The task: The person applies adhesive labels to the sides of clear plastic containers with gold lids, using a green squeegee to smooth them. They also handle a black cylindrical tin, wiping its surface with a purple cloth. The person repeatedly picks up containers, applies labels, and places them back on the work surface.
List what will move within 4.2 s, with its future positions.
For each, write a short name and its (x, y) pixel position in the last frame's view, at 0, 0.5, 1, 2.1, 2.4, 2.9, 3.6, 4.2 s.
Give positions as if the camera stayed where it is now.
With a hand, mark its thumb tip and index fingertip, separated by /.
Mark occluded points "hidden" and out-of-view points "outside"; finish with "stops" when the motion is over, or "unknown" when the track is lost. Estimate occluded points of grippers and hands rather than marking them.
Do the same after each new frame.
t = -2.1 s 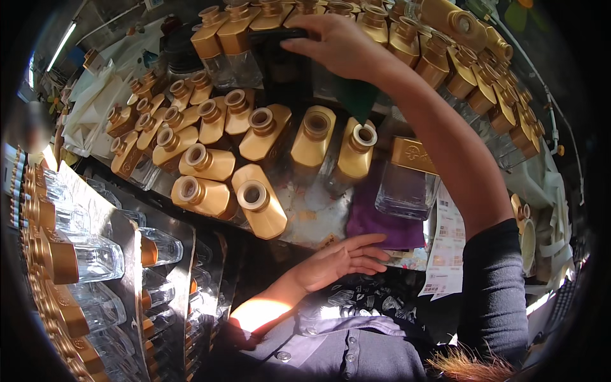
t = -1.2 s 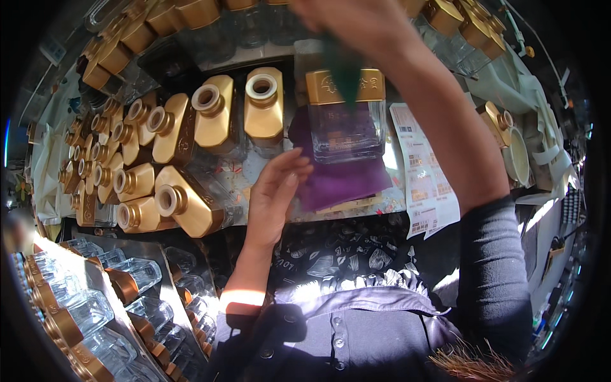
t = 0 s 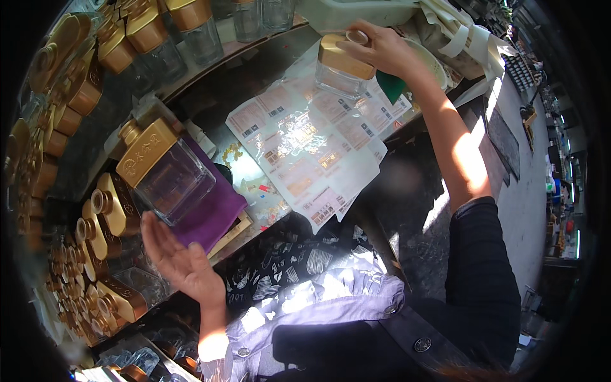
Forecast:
clear glass bottle with gold top: (344, 67) (333, 105) (320, 120) (315, 126) (310, 122) (358, 65) stops
green squeegee: (390, 87) (408, 83) (390, 85) (384, 85) (384, 83) (411, 75) (270, 191) (255, 190)
left hand: (191, 244)/(142, 222) (261, 150)/(279, 129) (275, 176)/(280, 145) (278, 182)/(286, 158) (278, 187)/(270, 156) (158, 232)/(147, 216) (151, 208)/(147, 186) (152, 188)/(145, 166)
right hand: (341, 46)/(352, 32) (338, 27)/(336, 40) (313, 37)/(317, 53) (298, 44)/(306, 63) (308, 46)/(315, 56) (370, 34)/(375, 29) (201, 162)/(208, 160) (180, 168)/(206, 159)

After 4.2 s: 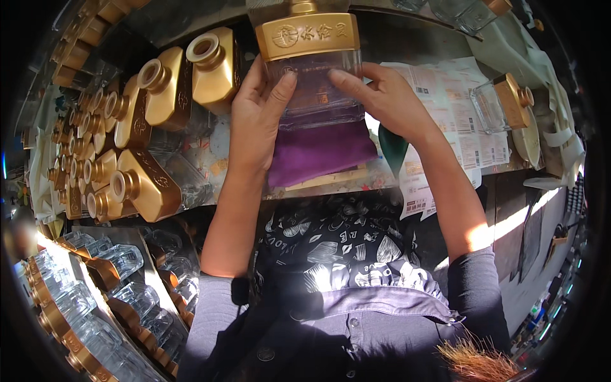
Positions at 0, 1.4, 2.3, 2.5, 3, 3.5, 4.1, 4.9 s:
clear glass bottle with gold top: (313, 71) (312, 69) (311, 69) (312, 68) (312, 70) (302, 69) (283, 74) (279, 76)
green squeegee: (392, 149) (392, 161) (394, 162) (393, 161) (450, 162) (489, 163) (505, 145) (521, 133)
left hand: (292, 74)/(283, 50) (302, 92)/(274, 56) (298, 101)/(274, 60) (300, 102)/(276, 59) (296, 96)/(274, 62) (271, 84)/(264, 66) (257, 87)/(248, 70) (252, 90)/(241, 72)
right hand: (336, 77)/(348, 87) (337, 100)/(348, 87) (344, 100)/(345, 88) (343, 100)/(344, 87) (364, 97)/(362, 80) (506, 118)/(522, 119) (510, 99)/(515, 94) (520, 85)/(509, 82)

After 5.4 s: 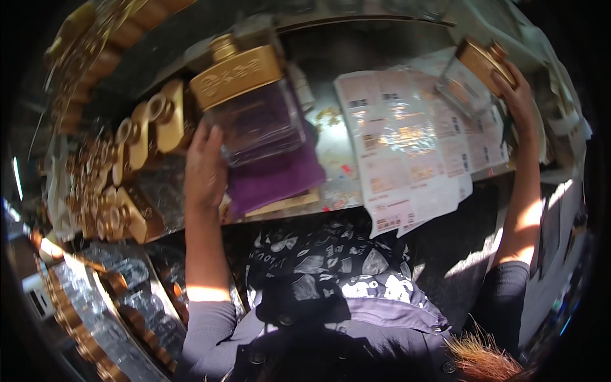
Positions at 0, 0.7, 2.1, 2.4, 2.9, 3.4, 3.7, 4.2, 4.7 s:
green squeegee: (506, 129) (429, 187) (326, 183) (328, 184) (332, 170) (469, 298) (509, 332) (520, 338) (475, 379)
left hand: (214, 130)/(218, 110) (235, 133)/(230, 103) (239, 133)/(231, 103) (232, 130)/(230, 102) (216, 141)/(203, 117) (387, 258)/(380, 176) (397, 236)/(411, 189) (420, 253)/(436, 215) (494, 294)/(509, 269)
right hand: (496, 71)/(498, 58) (414, 99)/(411, 84) (273, 118)/(286, 112) (276, 122)/(288, 109) (362, 87)/(317, 103) (514, 279)/(503, 261) (526, 351)/(537, 328) unknown

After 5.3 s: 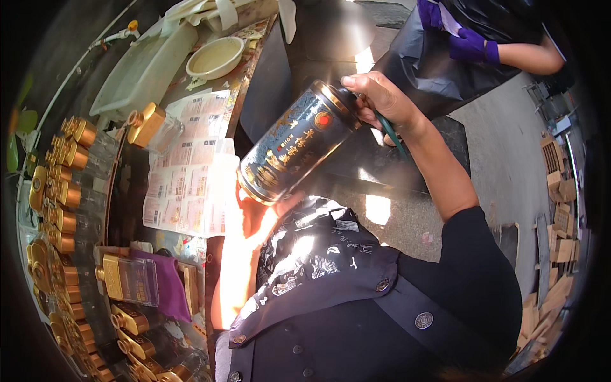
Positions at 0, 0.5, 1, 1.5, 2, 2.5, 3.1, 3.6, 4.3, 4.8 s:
green squeegee: (391, 135) (349, 118) (331, 116) hidden hidden hidden (323, 114) (328, 110) (302, 82) (287, 46)
black cylindrical bottle with gold decoration: (298, 143) (267, 135) (245, 149) (227, 152) (231, 143) (245, 138) (236, 140) (234, 142) (206, 131) (172, 160)
left hand: (229, 170)/(271, 157) (235, 181)/(275, 171) (243, 173)/(288, 164) (227, 173)/(269, 162) (222, 179)/(263, 168) (221, 180)/(261, 170) (215, 183)/(254, 172) (215, 184)/(255, 173) (211, 169)/(250, 156) (203, 209)/(204, 183)
right hand: (347, 80)/(355, 105) (311, 77)/(326, 93) (288, 74)/(292, 93) (280, 72)/(277, 88) (283, 63)/(286, 87) (289, 70)/(294, 90) (288, 71)/(292, 93) (291, 73)/(294, 88) (262, 49)/(272, 70) (227, 23)/(232, 44)

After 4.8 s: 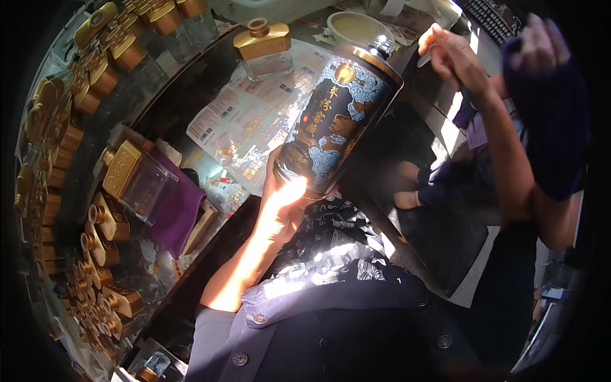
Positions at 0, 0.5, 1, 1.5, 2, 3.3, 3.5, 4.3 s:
green squeegee: (467, 101) (385, 149) (330, 150) (330, 135) (328, 133) (332, 126) (333, 130) (324, 139)
black cylindrical bottle with gold decoration: (338, 122) (291, 161) (256, 176) (256, 166) (251, 165) (258, 163) (260, 163) (260, 168)
left hand: (300, 178)/(302, 144) (298, 220)/(239, 187) (274, 229)/(216, 209) (276, 222)/(220, 194) (271, 223)/(216, 191) (208, 215)/(253, 189) (209, 214)/(255, 190) (217, 213)/(264, 195)
right hand: (441, 33)/(424, 50) (331, 79)/(320, 81) (266, 101)/(261, 102) (271, 88)/(262, 92) (269, 89)/(260, 94) (268, 81)/(265, 84) (270, 84)/(268, 89) (262, 92)/(270, 105)

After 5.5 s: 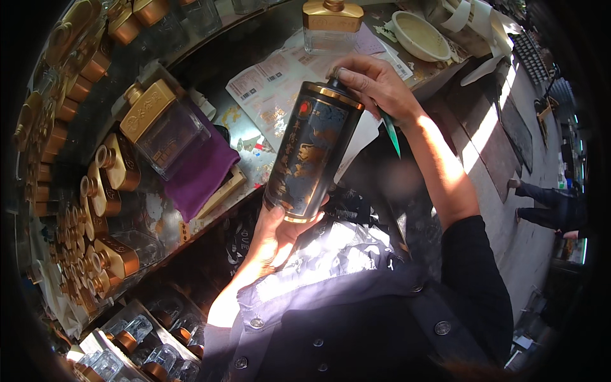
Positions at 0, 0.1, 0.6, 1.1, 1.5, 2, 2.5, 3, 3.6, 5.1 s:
green squeegee: (390, 134) (392, 132) (393, 133) (395, 134) (392, 123) (391, 119) (393, 119) (398, 122) (404, 131) hidden
black cylindrical bottle with gold decoration: (313, 151) (314, 151) (316, 151) (318, 152) (319, 143) (316, 137) (316, 130) (324, 132) (331, 142) (344, 127)
left hand: (281, 204)/(298, 173) (290, 209)/(291, 172) (306, 213)/(277, 168) (318, 222)/(270, 166) (320, 221)/(268, 159) (310, 205)/(266, 151) (247, 172)/(299, 160) (253, 170)/(321, 172) (265, 172)/(319, 172) (334, 177)/(281, 116)
right hand: (341, 76)/(332, 79) (343, 77)/(332, 79) (350, 78)/(332, 77) (354, 76)/(335, 76) (354, 64)/(340, 68) (358, 61)/(343, 64) (358, 59)/(348, 65) (358, 49)/(351, 62) (361, 58)/(355, 78) (384, 61)/(370, 63)

